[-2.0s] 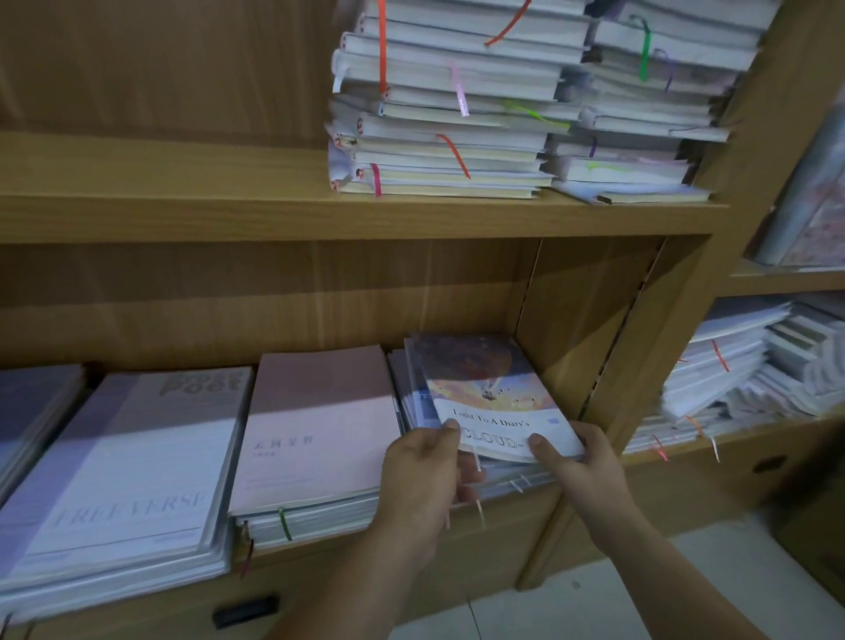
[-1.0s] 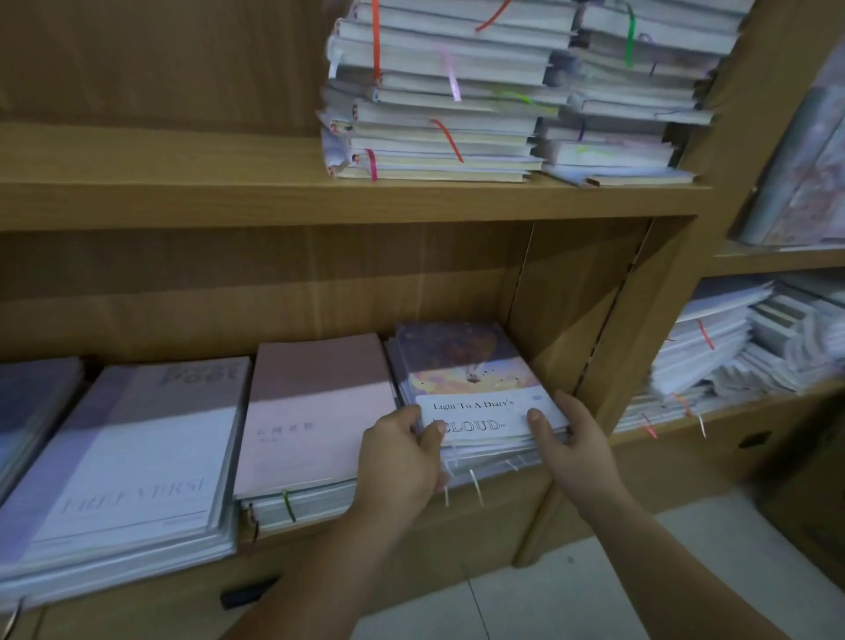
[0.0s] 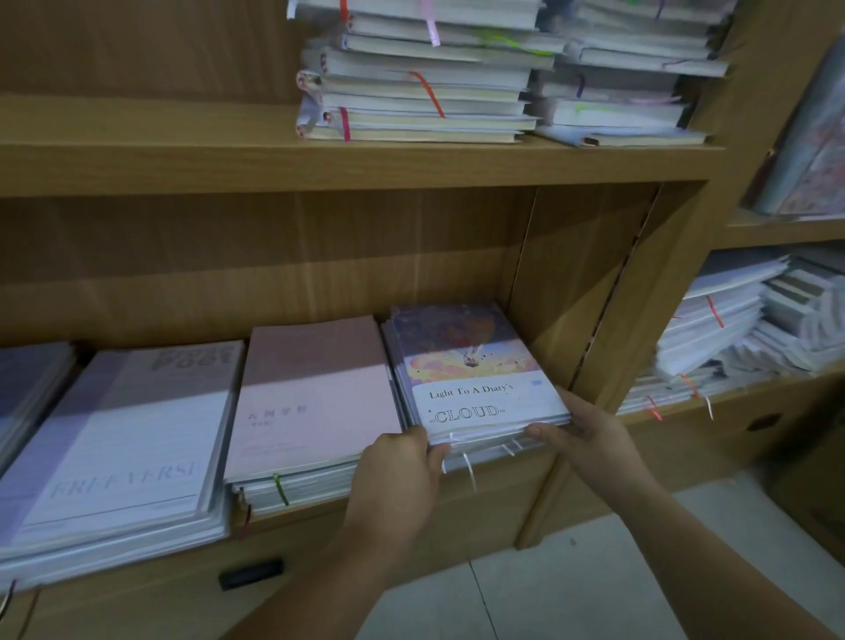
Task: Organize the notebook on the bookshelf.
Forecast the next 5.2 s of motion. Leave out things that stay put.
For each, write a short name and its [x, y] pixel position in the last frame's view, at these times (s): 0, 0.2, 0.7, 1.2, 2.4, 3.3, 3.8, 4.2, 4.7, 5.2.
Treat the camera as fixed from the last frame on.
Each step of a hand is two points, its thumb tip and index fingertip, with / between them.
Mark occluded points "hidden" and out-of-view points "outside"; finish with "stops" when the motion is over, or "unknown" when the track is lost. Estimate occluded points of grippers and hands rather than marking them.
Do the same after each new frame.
left hand: [446, 438]/[423, 459] [456, 431]/[426, 443] [447, 434]/[424, 455] [449, 445]/[433, 452] [436, 412]/[433, 394] [441, 412]/[445, 398] [450, 440]/[436, 438] [447, 434]/[432, 449] [451, 456]/[436, 453] [442, 473]/[435, 482]
right hand: [533, 432]/[535, 392] [527, 426]/[557, 372] [526, 434]/[541, 389] [521, 441]/[539, 387] [529, 438]/[544, 395] [524, 440]/[544, 396] [526, 435]/[540, 393] [531, 428]/[540, 396] [526, 443]/[541, 390] [524, 445]/[533, 406]

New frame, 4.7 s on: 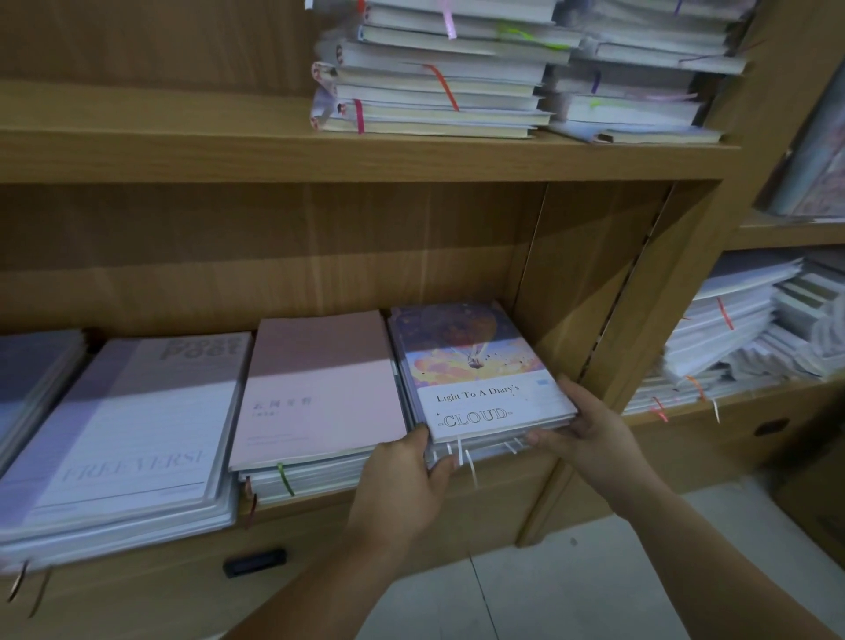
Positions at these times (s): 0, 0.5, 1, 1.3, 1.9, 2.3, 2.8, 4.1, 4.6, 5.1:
left hand: [454, 452]/[439, 448] [445, 468]/[438, 476] [452, 490]/[421, 449] [434, 472]/[430, 450] [442, 467]/[433, 500] [447, 463]/[425, 494] [442, 449]/[423, 483] [446, 438]/[425, 459] [444, 436]/[431, 451] [459, 450]/[451, 434]
right hand: [529, 440]/[545, 388] [527, 443]/[538, 404] [522, 455]/[530, 422] [518, 449]/[529, 411] [520, 450]/[530, 423] [529, 451]/[536, 421] [536, 437]/[538, 425] [545, 424]/[547, 396] [550, 422]/[547, 405] [541, 430]/[552, 386]

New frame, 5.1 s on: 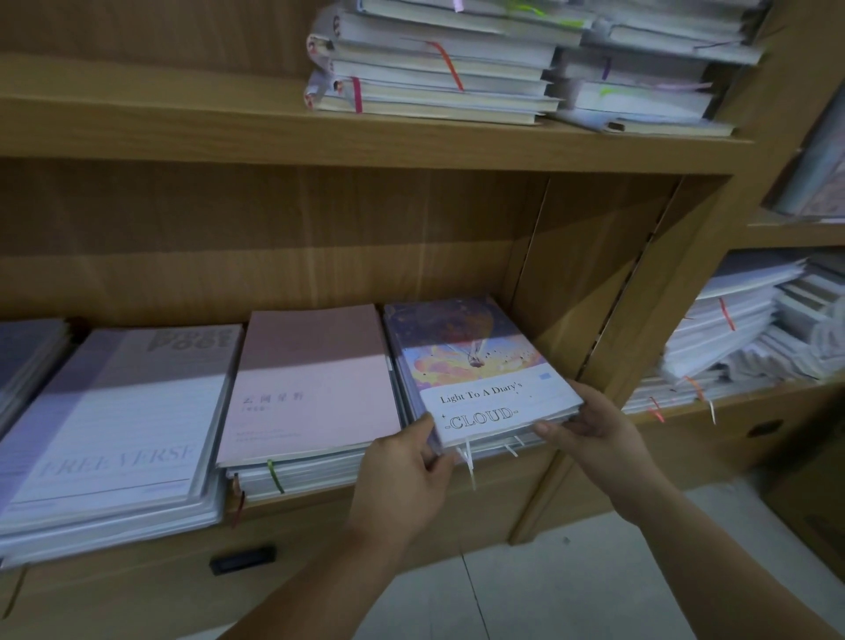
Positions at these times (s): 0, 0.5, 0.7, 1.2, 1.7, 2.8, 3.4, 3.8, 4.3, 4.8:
balloon-cover CLOUD notebooks: [477, 366] [478, 369] [478, 370] [481, 368] [494, 317] [480, 361] stops
left hand: [455, 449]/[447, 433] [454, 451]/[460, 408] [459, 444]/[455, 420] [448, 422]/[448, 406] [450, 393]/[441, 354] [459, 431]/[443, 422] [445, 441]/[422, 466] [441, 438]/[422, 462] [437, 435]/[424, 460] [424, 476]/[426, 486]
right hand: [539, 430]/[550, 385] [530, 443]/[546, 389] [529, 448]/[548, 395] [529, 436]/[551, 390] [542, 401]/[566, 361] [529, 432]/[550, 393] [537, 439]/[559, 388] [540, 427]/[544, 398] [547, 419]/[540, 399] [558, 423]/[547, 413]

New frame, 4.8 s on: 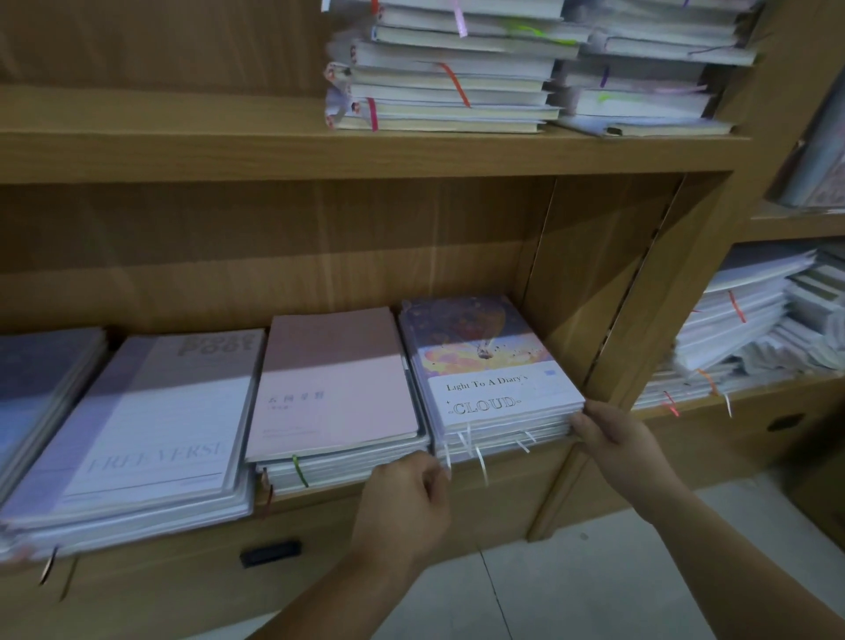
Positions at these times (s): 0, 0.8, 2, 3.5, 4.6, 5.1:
polka-dot cactus notebooks: hidden hidden outside [13, 337] [66, 392] [116, 408]
right hand: [570, 417]/[559, 408] [546, 447]/[553, 451] unknown

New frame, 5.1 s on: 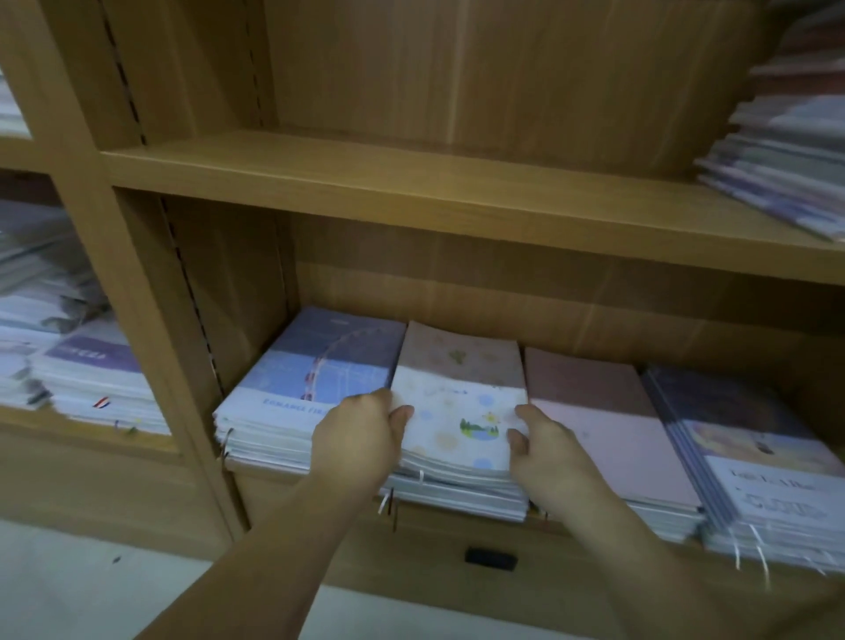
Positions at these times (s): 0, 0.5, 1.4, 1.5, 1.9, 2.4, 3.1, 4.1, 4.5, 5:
polka-dot cactus notebooks: [461, 400] [458, 404] [460, 401] [460, 401] [463, 401] [463, 407] [462, 405] [460, 403] [459, 401] [458, 362]
left hand: [405, 398]/[385, 419] [390, 480]/[361, 482] [393, 478]/[379, 488] [392, 476]/[381, 484] [397, 485]/[384, 464] [395, 485]/[379, 478] [396, 475]/[377, 498] [395, 458]/[368, 482] [390, 457]/[365, 482] [510, 503]/[508, 482]
right hand: [515, 426]/[517, 401] [480, 495]/[514, 422] [494, 486]/[519, 428] [493, 486]/[520, 428] [494, 490]/[520, 440] [502, 494]/[524, 441] [495, 487]/[521, 446] [505, 488]/[522, 453] [507, 482]/[523, 453] [608, 506]/[626, 472]

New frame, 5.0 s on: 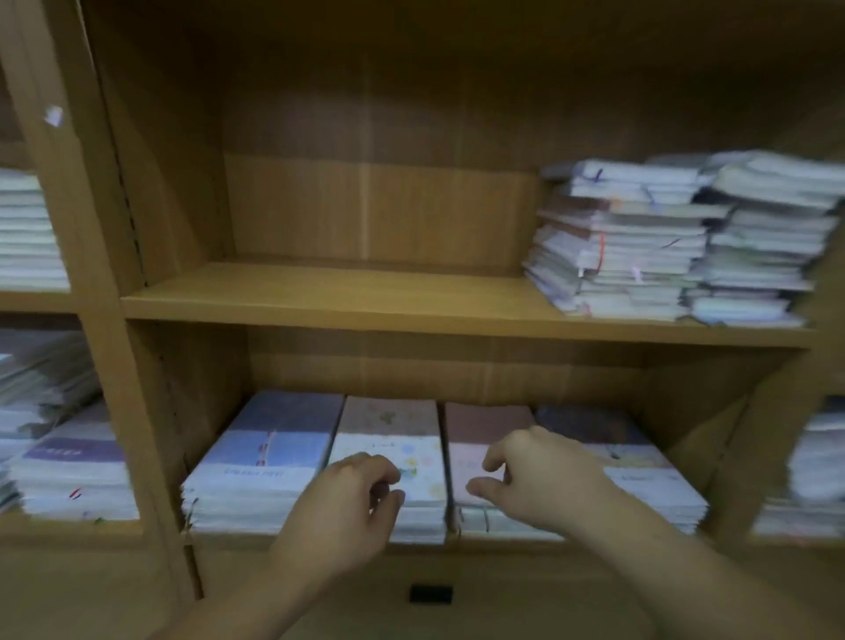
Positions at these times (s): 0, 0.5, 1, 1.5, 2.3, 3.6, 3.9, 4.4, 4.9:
pale blue notebooks with ribbons: [623, 181] [623, 181] [630, 166] [454, 145] [390, 224] [212, 256] [218, 257] [230, 258] [228, 257]
left hand: [406, 488]/[406, 477] [591, 145]/[583, 182] [609, 146]/[604, 156] [415, 167]/[397, 120] [358, 266]/[311, 194] [114, 269]/[107, 295] [139, 280]/[134, 290] [153, 283]/[156, 283] [147, 269]/[141, 258]
right hand: [463, 479]/[483, 462] [714, 119]/[715, 96] [711, 129]/[697, 123] [513, 136]/[512, 144] [407, 259]/[429, 212] [204, 298]/[262, 250] [212, 290]/[265, 249] [224, 285]/[275, 247] [237, 273]/[276, 249]

